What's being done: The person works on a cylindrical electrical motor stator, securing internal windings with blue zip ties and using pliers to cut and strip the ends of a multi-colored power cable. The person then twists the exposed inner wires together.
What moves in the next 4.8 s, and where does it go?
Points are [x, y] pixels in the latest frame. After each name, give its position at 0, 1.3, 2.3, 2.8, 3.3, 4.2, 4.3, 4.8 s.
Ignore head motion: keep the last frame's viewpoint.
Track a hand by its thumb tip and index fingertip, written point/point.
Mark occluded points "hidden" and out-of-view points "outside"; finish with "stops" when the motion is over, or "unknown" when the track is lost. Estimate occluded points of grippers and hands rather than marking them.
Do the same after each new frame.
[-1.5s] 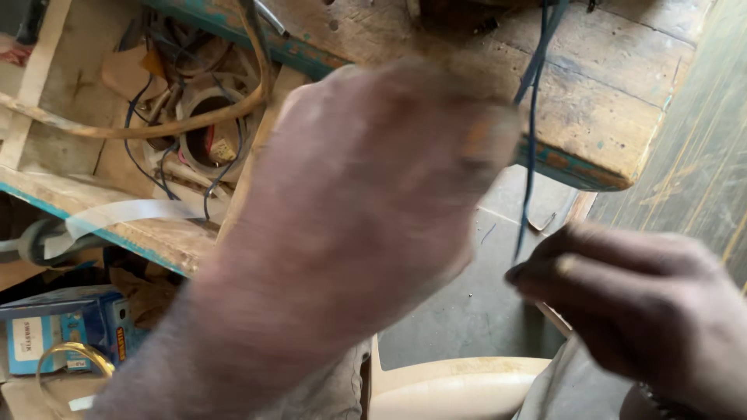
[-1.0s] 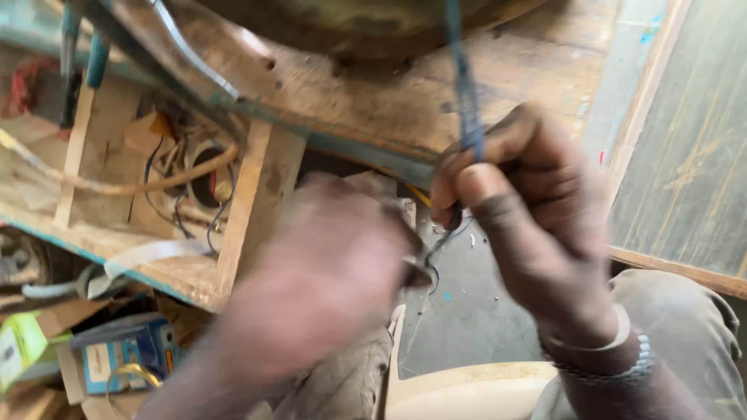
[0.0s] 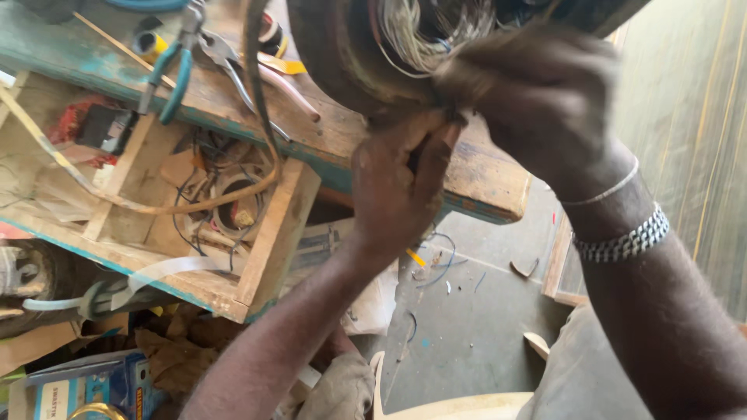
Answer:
thin blue tie strip: [449, 103] [446, 72] [464, 106] [448, 63] [462, 149] [430, 142] [437, 144] [430, 88]
left hand: [445, 129]/[454, 122] [451, 122]/[454, 132] [476, 159]/[463, 184] [479, 204]/[443, 220] [547, 223]/[500, 270] [493, 210]/[466, 239] [491, 210]/[481, 227] [420, 148]/[394, 124]
right hand: [455, 85]/[438, 83] [444, 92]/[444, 91] [497, 88]/[505, 83] [460, 49]/[478, 67] [431, 23]/[443, 7] [441, 24]/[436, 10] [466, 57]/[463, 51] [462, 97]/[479, 105]

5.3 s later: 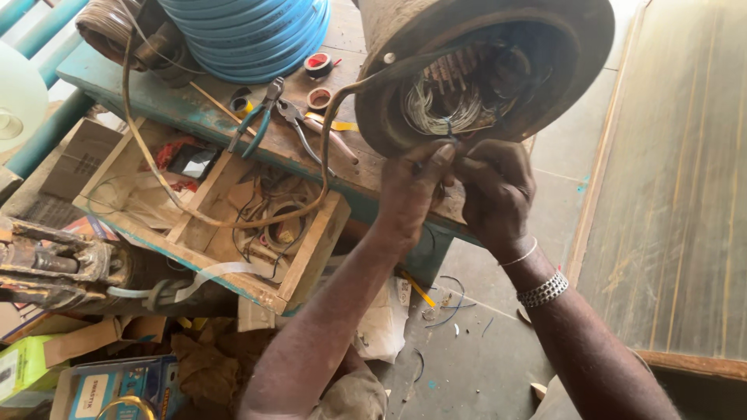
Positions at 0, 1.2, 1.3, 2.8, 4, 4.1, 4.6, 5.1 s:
thin blue tie strip: [451, 134] [449, 132] [449, 131] [445, 132] [443, 156] [444, 151] [451, 129] [458, 135]
left hand: [451, 150]/[460, 150] [448, 156]/[447, 135] [447, 160]/[452, 135] [443, 156]/[437, 146] [445, 182]/[443, 180] [441, 181]/[438, 178] [448, 176]/[444, 172] [452, 173]/[445, 172]
right hand: [464, 168]/[461, 166] [461, 142]/[461, 139] [462, 141]/[461, 138] [452, 147]/[451, 144] [461, 112]/[461, 117] [463, 109]/[464, 115] [463, 129]/[460, 115] [468, 125]/[466, 120]

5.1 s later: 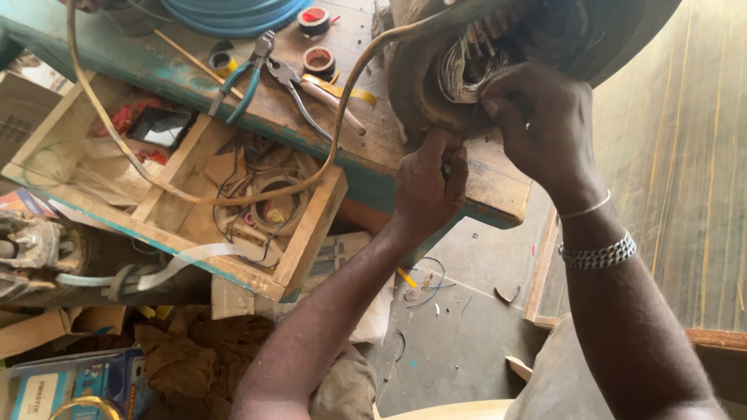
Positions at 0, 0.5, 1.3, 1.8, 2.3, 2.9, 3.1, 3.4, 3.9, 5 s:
thin blue tie strip: [474, 107] [479, 103] [471, 113] [463, 107] [465, 110] hidden hidden hidden hidden [428, 91]
teal-handled cutting pliers: [245, 77] [245, 77] [245, 77] [245, 77] [245, 77] [245, 77] [262, 52] [267, 67] [399, 219] [491, 204]
left hand: [461, 150]/[454, 149] [460, 150]/[455, 143] [462, 160]/[462, 160] [458, 166]/[456, 155] [462, 166]/[462, 162] [465, 164]/[461, 154] [471, 181]/[466, 168] [486, 177]/[481, 160] [474, 167]/[466, 147] [409, 99]/[422, 82]
right hand: [488, 96]/[488, 90] [496, 91]/[490, 100] [484, 80]/[483, 80] [554, 59]/[554, 49] [583, 108]/[585, 104] [200, 123]/[200, 58] [241, 101]/[251, 67] [267, 94]/[265, 40] [417, 276]/[412, 253] [482, 263]/[449, 213]

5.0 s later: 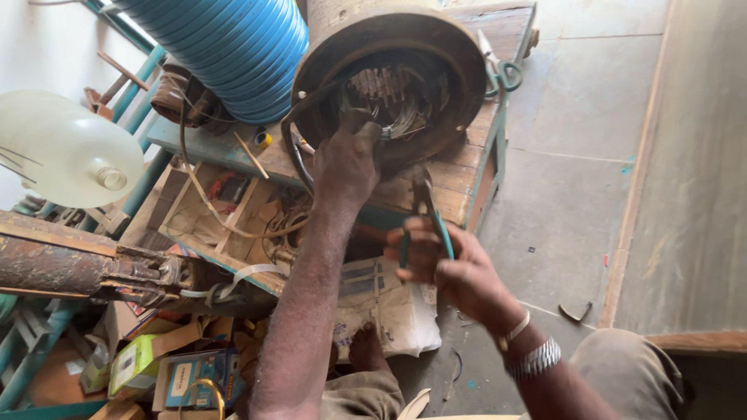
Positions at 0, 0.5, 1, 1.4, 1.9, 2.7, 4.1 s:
thin blue tie strip: [386, 133] [385, 143] [386, 140] [369, 158] [367, 202] [325, 147] [332, 144]
teal-handled cutting pliers: [425, 216] [391, 189] [389, 181] [396, 200] [437, 192] stops
left hand: [373, 143]/[379, 128] [369, 148]/[372, 140] [368, 143]/[378, 134] [369, 128]/[376, 131] [369, 215]/[361, 195] [322, 148]/[316, 145] [328, 159]/[323, 142]
right hand: [433, 266]/[411, 227] [424, 228]/[370, 204] [406, 232]/[364, 191] [400, 223]/[381, 217] [446, 221]/[438, 193] [347, 142]/[352, 130] [375, 121]/[368, 102]

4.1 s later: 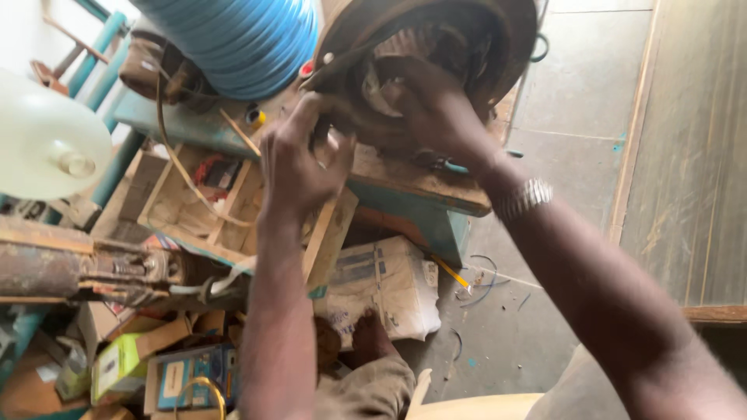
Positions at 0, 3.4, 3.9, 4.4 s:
thin blue tie strip: [344, 117] hidden [339, 118] [368, 131]
left hand: [342, 133]/[337, 113] [376, 116]/[367, 136] [382, 113]/[359, 124] [381, 132]/[372, 147]

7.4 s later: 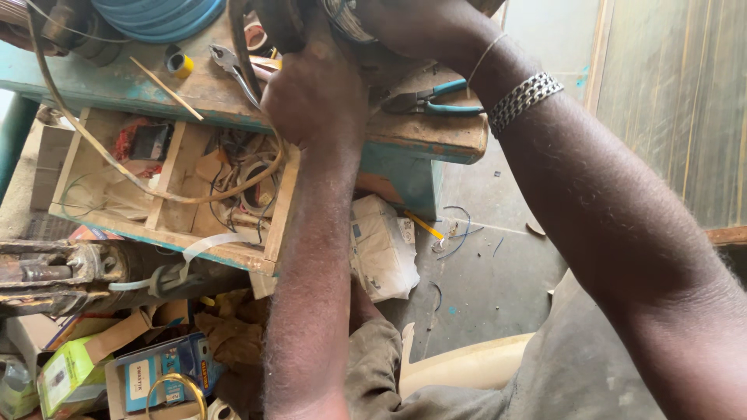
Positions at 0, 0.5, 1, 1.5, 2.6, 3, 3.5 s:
thin blue tie strip: [340, 12] [343, 21] [348, 22] [345, 28] [362, 21] hidden hidden
left hand: [334, 40]/[315, 62] [344, 46]/[333, 37] [340, 31]/[331, 14] [348, 43]/[336, 32] [366, 42]/[354, 33] [348, 52]/[340, 28] [364, 42]/[342, 39]

